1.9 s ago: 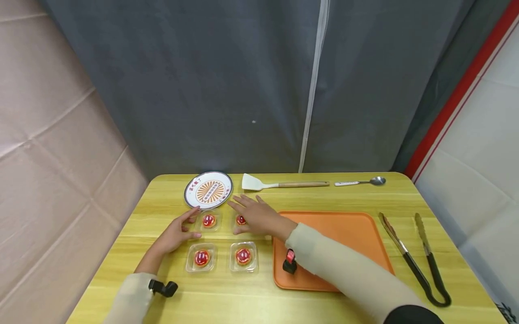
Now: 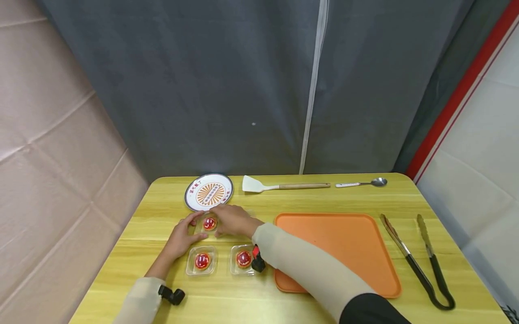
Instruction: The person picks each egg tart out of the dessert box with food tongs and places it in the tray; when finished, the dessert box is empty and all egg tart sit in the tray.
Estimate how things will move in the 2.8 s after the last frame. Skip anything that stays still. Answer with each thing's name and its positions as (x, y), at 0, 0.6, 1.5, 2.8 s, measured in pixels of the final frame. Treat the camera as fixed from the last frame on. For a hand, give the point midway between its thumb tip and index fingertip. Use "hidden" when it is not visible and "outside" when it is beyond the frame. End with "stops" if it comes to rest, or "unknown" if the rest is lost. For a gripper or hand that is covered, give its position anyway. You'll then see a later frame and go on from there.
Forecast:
right hand: (210, 226) (209, 226) (210, 226) (205, 217)

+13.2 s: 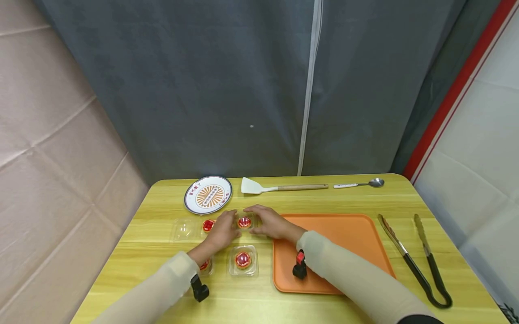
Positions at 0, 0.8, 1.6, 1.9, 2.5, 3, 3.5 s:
clear plastic dessert box lid: (245, 221) (245, 222) (245, 222) (245, 222) (245, 221) (245, 220) (243, 208)
left hand: (237, 224) (237, 224) (238, 225) (239, 225) (238, 225) (239, 224) (239, 210)
right hand: (246, 223) (245, 222) (246, 224) (245, 223) (244, 220) (243, 217) (249, 204)

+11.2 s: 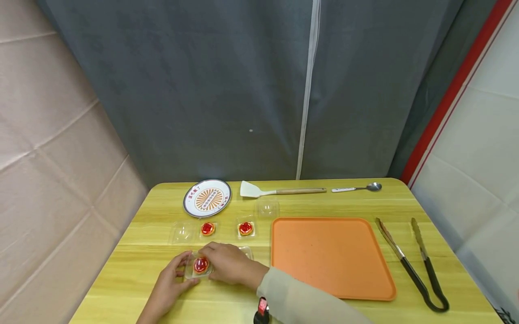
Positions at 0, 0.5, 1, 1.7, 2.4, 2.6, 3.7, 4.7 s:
clear plastic dessert box lid: (200, 265) (200, 264) (200, 264) (200, 265) (200, 264) (200, 263) (198, 256) (190, 255)
left hand: (193, 268) (193, 267) (193, 268) (194, 268) (194, 268) (195, 268) (183, 262) (182, 251)
right hand: (202, 268) (204, 268) (204, 269) (202, 268) (201, 267) (200, 265) (199, 259) (199, 255)

